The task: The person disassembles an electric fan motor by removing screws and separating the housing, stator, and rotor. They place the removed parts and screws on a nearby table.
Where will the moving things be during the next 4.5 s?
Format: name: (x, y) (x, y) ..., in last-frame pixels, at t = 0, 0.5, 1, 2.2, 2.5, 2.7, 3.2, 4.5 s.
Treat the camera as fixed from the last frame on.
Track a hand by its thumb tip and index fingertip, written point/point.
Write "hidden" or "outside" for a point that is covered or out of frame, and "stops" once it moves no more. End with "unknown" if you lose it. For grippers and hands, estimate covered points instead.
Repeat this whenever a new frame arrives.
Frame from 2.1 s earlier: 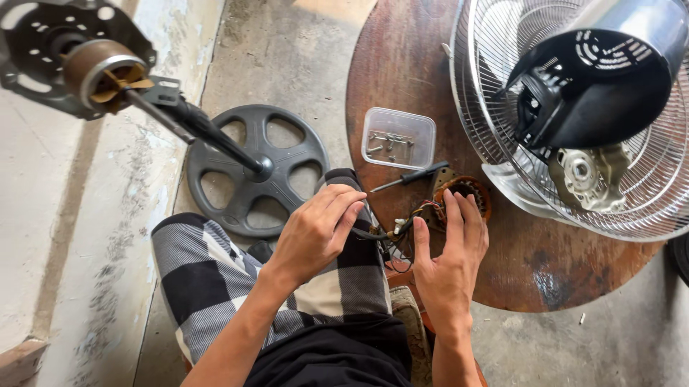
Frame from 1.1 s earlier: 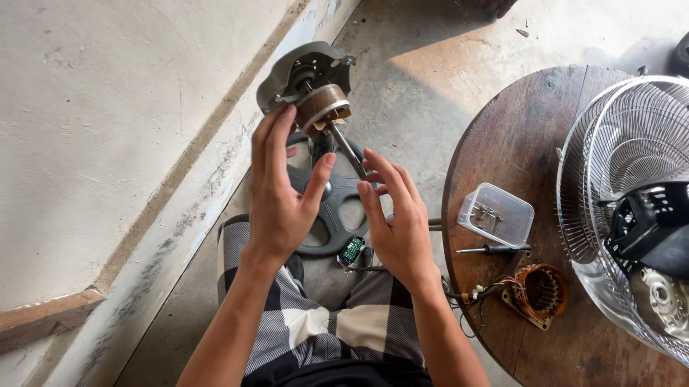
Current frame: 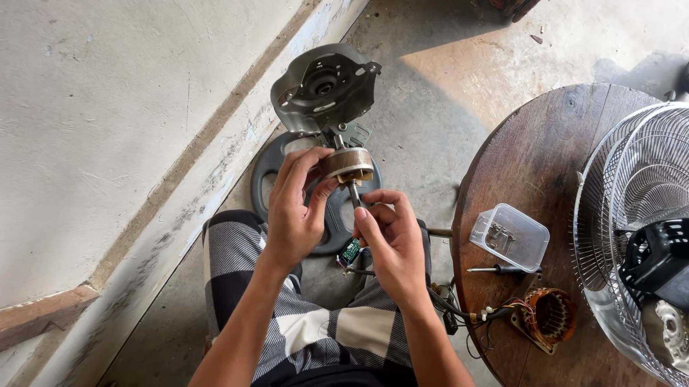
cylindrical motor rotor with steel shaft: (347, 167) (361, 197) (378, 218) (448, 259) (469, 269) (479, 279) (510, 329) (583, 370)
left hand: (333, 178)/(329, 151) (342, 211)/(339, 182) (358, 230)/(368, 187) (452, 269)/(459, 233) (475, 274)/(482, 250) (482, 276)/(497, 259) (528, 312)/(550, 306) (572, 379)/(598, 358)
right hand: (360, 213)/(364, 201) (365, 248)/(349, 241) (376, 272)/(366, 248) (431, 339)/(442, 284) (448, 346)/(456, 296) (464, 339)/(456, 300) (479, 361)/(473, 335) outside/(540, 370)

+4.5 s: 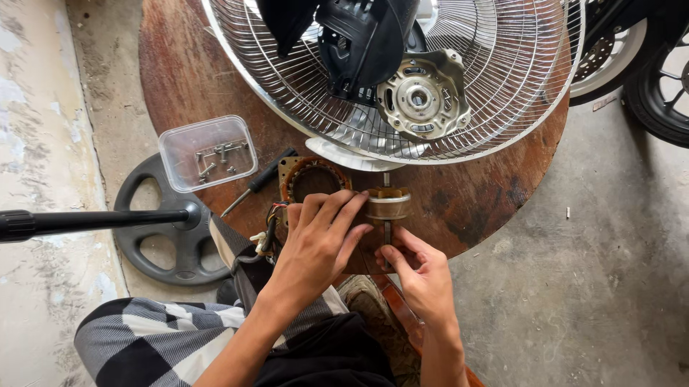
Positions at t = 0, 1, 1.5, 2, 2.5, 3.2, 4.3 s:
left hand: (365, 231)/(364, 194) (364, 230)/(360, 192) (328, 237)/(320, 207) (293, 250)/(282, 221) (282, 263)/(270, 238) outside outside
right hand: (384, 249)/(382, 229) (377, 237)/(389, 215) (382, 240)/(394, 219) (377, 227)/(391, 206) (305, 261)/(315, 231) outside outside

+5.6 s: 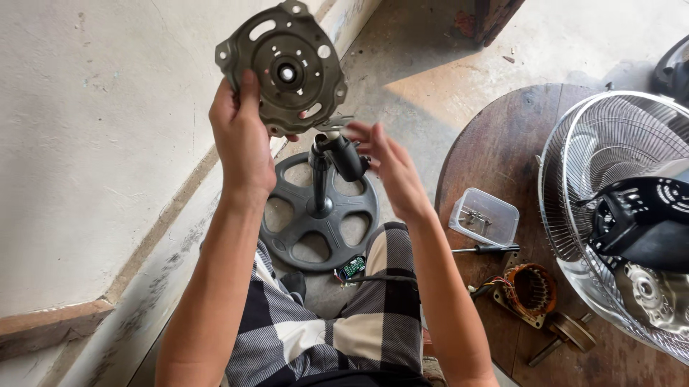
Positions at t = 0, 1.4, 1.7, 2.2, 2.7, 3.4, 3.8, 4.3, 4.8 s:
metal motor housing with black neck joint: (284, 73) (414, 201) (425, 210) (472, 234) (541, 291) outside outside outside outside
left hand: (249, 74)/(273, 78) (409, 222)/(419, 223) (417, 229)/(422, 229) (464, 252)/(469, 237) (550, 308)/(545, 285) outside outside/(627, 381) outside outside/(603, 385)
right hand: (378, 126)/(347, 123) (453, 288)/(472, 260) (462, 306)/(492, 273) (503, 335)/(535, 297) outside/(577, 369) outside outside outside outside/(597, 382)

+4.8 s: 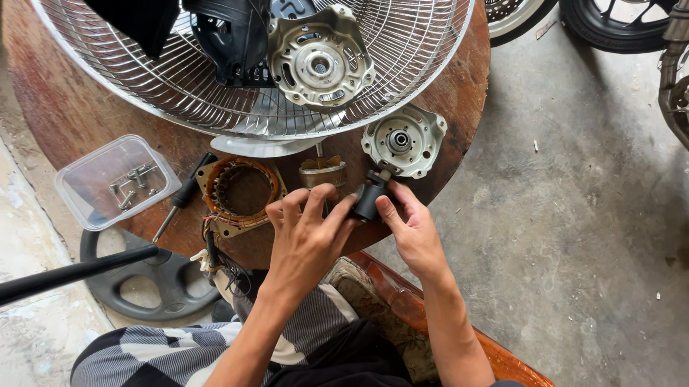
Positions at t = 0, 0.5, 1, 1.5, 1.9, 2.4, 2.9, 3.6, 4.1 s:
metal motor housing with black neck joint: (403, 142) (401, 142) (403, 142) (398, 163) stops
left hand: (354, 225)/(351, 197) (352, 226)/(341, 202) (348, 225)/(341, 204) (336, 236)/(324, 214) (251, 281)/(235, 265) outside outside outside outside
right hand: (380, 201)/(374, 179) (381, 208)/(377, 189) (379, 211)/(377, 188) (381, 229)/(386, 202) (287, 292)/(292, 242) outside outside outside outside/(20, 346)

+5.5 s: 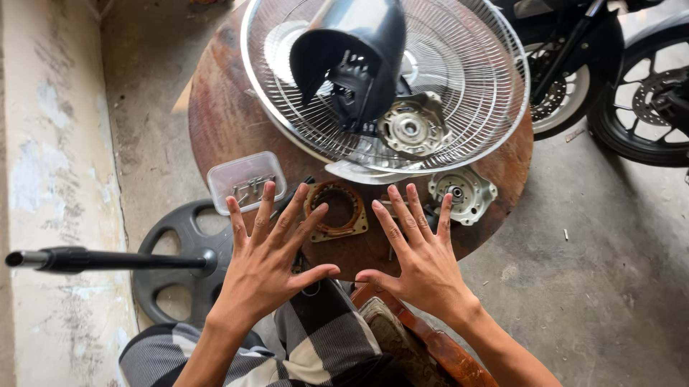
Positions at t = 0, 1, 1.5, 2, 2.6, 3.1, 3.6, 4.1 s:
clear plastic container of screws: (247, 182) (247, 182) (247, 182) (247, 182) (247, 182) (259, 192) (240, 224) (239, 241)
left hand: (337, 281)/(327, 208) (356, 290)/(355, 218) (307, 296)/(283, 230) (290, 257)/(255, 213) (264, 216)/(248, 194) (247, 236)/(233, 217) (222, 267)/(206, 257) (211, 282)/(188, 261)
right hand: (357, 282)/(377, 202) (370, 295)/(397, 219) (320, 300)/(325, 224) (309, 236)/(316, 195) (305, 215)/(312, 182) (298, 222)/(299, 199) (280, 246)/(278, 221) (276, 255)/(276, 224)

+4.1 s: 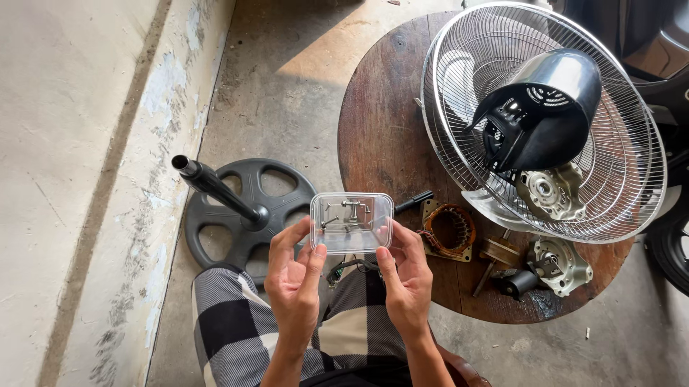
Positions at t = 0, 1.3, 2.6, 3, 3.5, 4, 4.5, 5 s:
clear plastic container of screws: (352, 223) (364, 233) (387, 197) (390, 173) (398, 156) (396, 162) stops
left hand: (320, 249)/(308, 222) (330, 257)/(323, 228) (364, 238)/(358, 206) (364, 211)/(367, 192) (371, 189)/(372, 176) (376, 189)/(373, 171) (378, 215)/(370, 186) (411, 241)/(411, 217)
right hand: (381, 251)/(388, 222) (392, 262)/(401, 229) (400, 234)/(406, 223) (400, 213)/(408, 198) (404, 198)/(414, 177) (393, 204)/(412, 177) (397, 230)/(419, 199) (423, 255)/(446, 226)

